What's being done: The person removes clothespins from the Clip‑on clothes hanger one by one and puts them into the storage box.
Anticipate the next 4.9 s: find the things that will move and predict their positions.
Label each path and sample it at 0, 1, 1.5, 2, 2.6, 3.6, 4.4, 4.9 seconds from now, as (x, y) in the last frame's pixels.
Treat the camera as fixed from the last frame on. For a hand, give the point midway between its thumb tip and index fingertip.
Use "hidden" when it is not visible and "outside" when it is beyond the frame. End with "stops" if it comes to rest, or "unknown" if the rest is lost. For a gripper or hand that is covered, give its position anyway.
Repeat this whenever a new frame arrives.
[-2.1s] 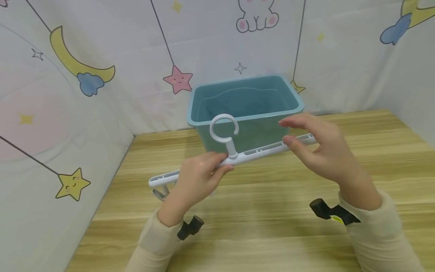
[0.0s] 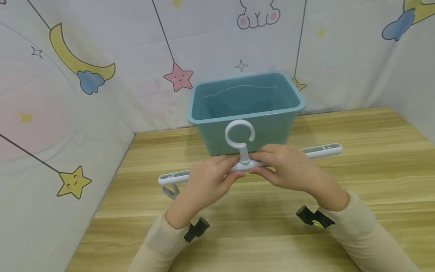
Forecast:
white clip-on clothes hanger: (245, 165) (275, 145) (291, 135) (295, 133) (294, 134) (290, 138) stops
gray clothespin: (171, 192) (195, 165) (204, 152) (207, 149) (206, 152) (200, 152) (192, 151) (191, 148)
teal clothespin: hidden (218, 163) (228, 152) (230, 150) (230, 152) (227, 156) stops
white clothespin: hidden (244, 164) (256, 154) (259, 153) (259, 154) (256, 159) stops
left hand: (239, 167) (192, 137) (185, 128) (206, 138) (206, 144) (201, 145) stops
right hand: (245, 166) (274, 147) (290, 138) (295, 137) (294, 138) (290, 141) (290, 143) (287, 143)

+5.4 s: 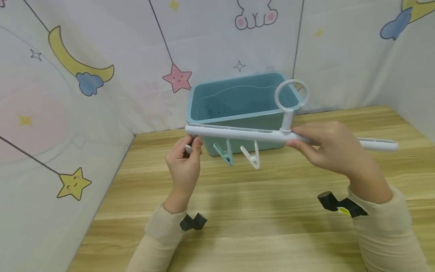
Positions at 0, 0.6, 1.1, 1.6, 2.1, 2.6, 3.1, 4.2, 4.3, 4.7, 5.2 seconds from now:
white clip-on clothes hanger: (285, 136) (301, 126) (307, 125) (308, 125) (308, 126) (308, 127) (308, 128) stops
gray clothespin: (190, 149) (190, 136) (184, 110) (194, 100) (206, 99) (213, 104) hidden hidden hidden hidden hidden
teal clothespin: (226, 154) (235, 139) (239, 137) (240, 138) (241, 139) (241, 140) stops
white clothespin: (253, 157) (263, 145) (268, 144) (269, 144) stops
left hand: (197, 140) (196, 130) (191, 106) (198, 98) (208, 100) (211, 107) (214, 110) (215, 123) (218, 125) (224, 129) (228, 133)
right hand: (284, 140) (301, 133) (306, 131) (307, 132) (308, 132) (307, 133) (308, 133) (308, 134) (308, 133) (308, 132) (305, 132)

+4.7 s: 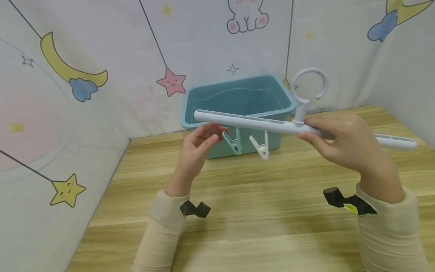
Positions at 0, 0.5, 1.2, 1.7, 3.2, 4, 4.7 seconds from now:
white clip-on clothes hanger: (297, 128) (294, 129) (288, 132) (286, 134) (284, 136) stops
teal clothespin: (234, 143) (232, 144) (229, 149) (228, 152) (221, 153) (214, 148) (214, 149)
white clothespin: (262, 148) (260, 148) (255, 152) (255, 154) (253, 157) stops
left hand: (216, 131) (220, 135) (230, 143) (228, 143) (225, 144) stops
right hand: (298, 132) (295, 132) (288, 136) (286, 137) (284, 140) stops

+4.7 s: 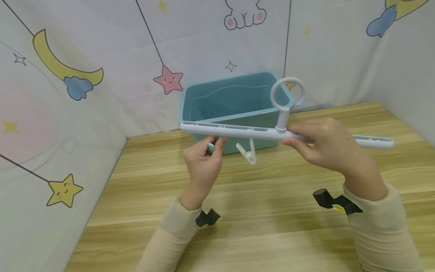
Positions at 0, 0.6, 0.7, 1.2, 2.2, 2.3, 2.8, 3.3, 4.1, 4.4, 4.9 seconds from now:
white clip-on clothes hanger: (280, 134) (279, 134) (279, 133) (283, 130) (299, 122) stops
teal clothespin: (212, 147) (212, 146) (212, 146) (209, 142) (192, 119) (191, 116) (193, 97) (199, 98) (202, 103) hidden hidden
white clothespin: (249, 153) (244, 155) (248, 154) (250, 149) (260, 142) stops
left hand: (220, 144) (216, 141) (217, 140) (218, 135) (202, 115) (201, 113) (196, 98) (200, 100) (205, 105) stops
right hand: (280, 140) (279, 139) (278, 138) (283, 135) (298, 128) stops

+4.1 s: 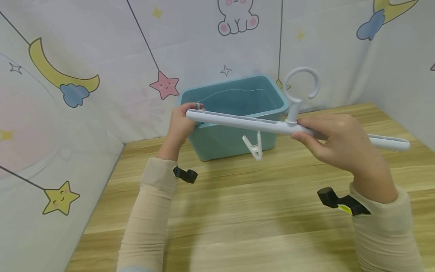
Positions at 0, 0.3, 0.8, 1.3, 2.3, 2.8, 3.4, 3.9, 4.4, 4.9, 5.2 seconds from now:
white clip-on clothes hanger: (290, 128) (290, 128) (290, 129) (290, 128) (284, 130) (278, 132) (271, 136) (269, 138) stops
white clothespin: (255, 148) (255, 148) (255, 148) (255, 147) (249, 150) (244, 151) (239, 156) (234, 158) (232, 158) (228, 154) (226, 151)
left hand: (201, 110) (202, 111) (200, 111) (200, 116) (228, 136) (237, 143) (239, 149) stops
right hand: (290, 132) (290, 133) (290, 132) (290, 132) (284, 133) (278, 136) (271, 141) (269, 141) stops

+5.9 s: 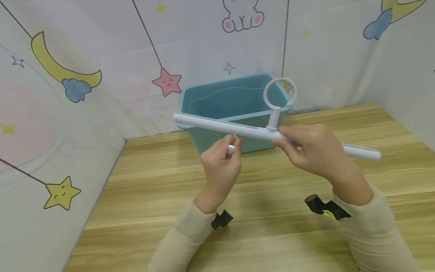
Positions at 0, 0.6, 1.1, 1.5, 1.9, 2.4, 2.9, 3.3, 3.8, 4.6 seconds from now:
white clip-on clothes hanger: (271, 134) (272, 132) (285, 124) (291, 120) (295, 120) (295, 119) (292, 122) (289, 124) (280, 131) (274, 151)
white clothespin: (232, 148) (228, 145) (216, 132) (204, 116) (202, 110) (199, 105) (202, 109) (209, 116) hidden hidden
left hand: (236, 140) (236, 138) (224, 127) (212, 112) (210, 106) (207, 102) (212, 106) (212, 106) (212, 107) (170, 111)
right hand: (270, 142) (271, 138) (284, 129) (290, 126) (293, 125) (293, 125) (291, 127) (288, 129) (279, 136) (273, 154)

